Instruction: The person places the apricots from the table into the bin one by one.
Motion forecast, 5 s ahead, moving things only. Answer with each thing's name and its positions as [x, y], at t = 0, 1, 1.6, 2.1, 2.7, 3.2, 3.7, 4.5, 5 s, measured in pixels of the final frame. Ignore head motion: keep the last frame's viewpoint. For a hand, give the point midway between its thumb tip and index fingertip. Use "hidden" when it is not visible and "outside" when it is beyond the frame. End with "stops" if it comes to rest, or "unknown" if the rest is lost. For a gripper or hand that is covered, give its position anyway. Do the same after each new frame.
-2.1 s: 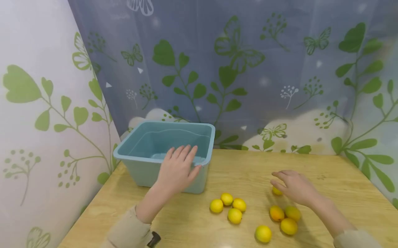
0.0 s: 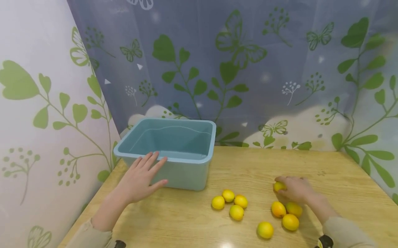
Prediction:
small yellow apricot: [279, 187] [283, 170] [267, 172] [252, 172] [240, 164] [228, 155] [217, 145] [193, 137] hidden
right hand: [272, 183] [275, 167] [260, 171] [246, 171] [235, 162] [224, 154] [213, 145] [191, 136] [190, 136]

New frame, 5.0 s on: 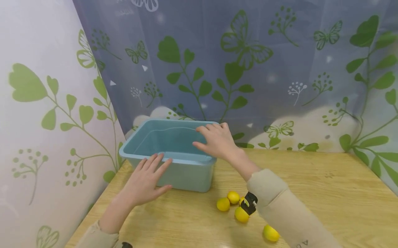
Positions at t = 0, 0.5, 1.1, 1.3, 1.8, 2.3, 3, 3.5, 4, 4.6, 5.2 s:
yellow apricot: [246, 204] [246, 204] [246, 204] [246, 204] [246, 204] [246, 204] [249, 198] [247, 190] [246, 177] [241, 163] [226, 145]
right hand: [195, 137] [216, 147] [244, 176] [247, 184] [247, 194] [243, 199] [245, 195] [245, 188] [243, 175] [239, 162] [225, 146]

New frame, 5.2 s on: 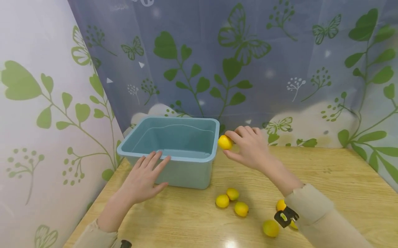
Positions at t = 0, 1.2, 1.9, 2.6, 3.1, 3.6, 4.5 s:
yellow apricot: [225, 142] [195, 155] hidden hidden hidden hidden hidden
right hand: [224, 142] [195, 138] [216, 143] [241, 160] [260, 172] [272, 186] [276, 204]

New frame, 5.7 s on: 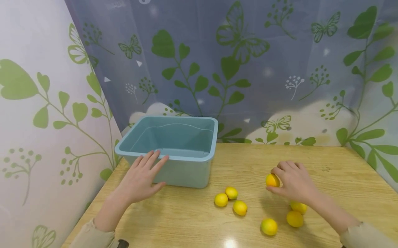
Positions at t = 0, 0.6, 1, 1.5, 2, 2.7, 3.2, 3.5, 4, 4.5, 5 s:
orange-yellow apricot: [272, 181] [262, 166] [252, 155] [238, 145] [220, 138] [197, 138] hidden hidden hidden hidden hidden
right hand: [266, 180] [256, 165] [248, 155] [234, 145] [217, 138] [195, 138] [196, 136] [204, 140] [228, 153] [259, 165] [282, 178]

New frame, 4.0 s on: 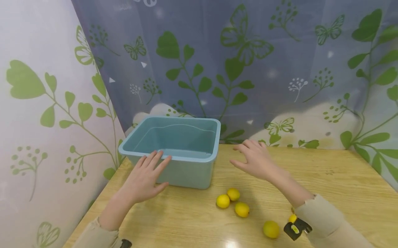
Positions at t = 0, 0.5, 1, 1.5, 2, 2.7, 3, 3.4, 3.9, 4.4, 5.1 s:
greenish-yellow apricot: [300, 209] [300, 209] [300, 209] [300, 209] [300, 209] [300, 207] [300, 204] [296, 191] [289, 177] [279, 171] [242, 150]
right hand: [231, 154] [262, 167] [285, 181] [298, 195] [299, 202] [293, 205] [293, 201] [289, 189] [282, 176] [272, 169] [239, 151]

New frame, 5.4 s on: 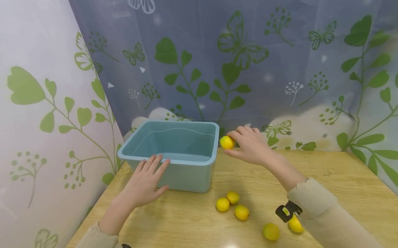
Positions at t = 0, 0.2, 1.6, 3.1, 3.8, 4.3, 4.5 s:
greenish-yellow apricot: [227, 143] [220, 140] [199, 156] stops
right hand: [225, 145] [218, 142] [204, 140] [268, 174] [284, 194] [287, 208] [287, 213]

